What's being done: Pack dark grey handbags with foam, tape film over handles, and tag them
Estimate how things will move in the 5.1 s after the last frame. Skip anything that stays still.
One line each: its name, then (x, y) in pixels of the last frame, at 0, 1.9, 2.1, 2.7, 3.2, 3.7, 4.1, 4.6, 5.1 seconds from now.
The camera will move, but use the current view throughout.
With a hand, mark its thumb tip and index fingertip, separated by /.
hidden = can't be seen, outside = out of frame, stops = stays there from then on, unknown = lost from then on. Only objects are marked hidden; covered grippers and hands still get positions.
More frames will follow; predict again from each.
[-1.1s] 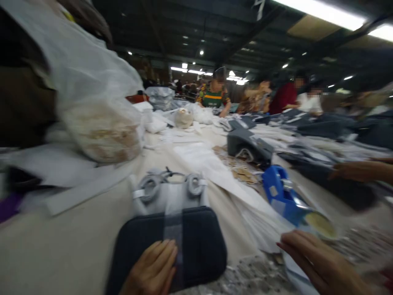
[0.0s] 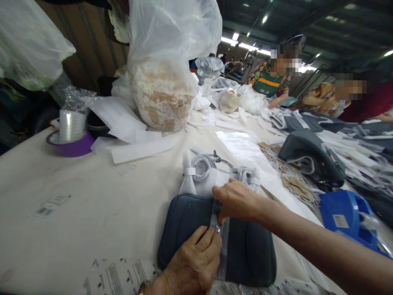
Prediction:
dark grey handbag with wrapped handles: (218, 228) hidden hidden (222, 228) (219, 227) (217, 227) (221, 226) (229, 229) (221, 200)
piece of clear tape: hidden hidden outside (304, 253) (217, 228) (213, 228) (215, 226) hidden hidden
right hand: (220, 221)/(217, 200) outside outside outside (228, 225)/(227, 229) (218, 218)/(221, 207) (222, 254)/(208, 235) (278, 233)/(274, 214) (252, 162)/(248, 167)

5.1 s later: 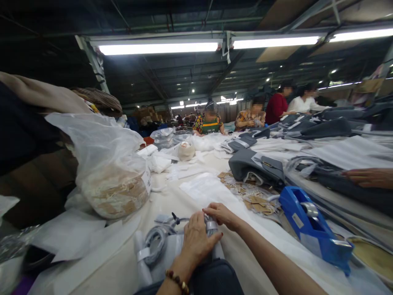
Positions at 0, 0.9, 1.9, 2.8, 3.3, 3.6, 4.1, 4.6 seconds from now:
dark grey handbag with wrapped handles: (184, 275) (182, 252) (179, 273) (170, 290) (172, 292) (172, 294) outside (177, 293)
left hand: (216, 233)/(206, 215) (210, 228)/(207, 218) (217, 249)/(217, 237) (153, 246)/(153, 240) (156, 247)/(160, 250) (155, 255)/(158, 257) (155, 262)/(159, 263) (112, 252)/(118, 249)

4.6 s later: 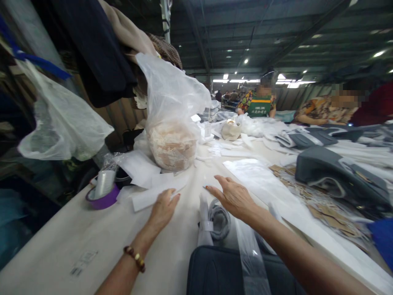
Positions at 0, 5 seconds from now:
dark grey handbag with wrapped handles: (246, 262) (254, 275)
white foam strip: (158, 194) outside
left hand: (177, 197)/(178, 196) outside
right hand: (210, 189)/(215, 183) outside

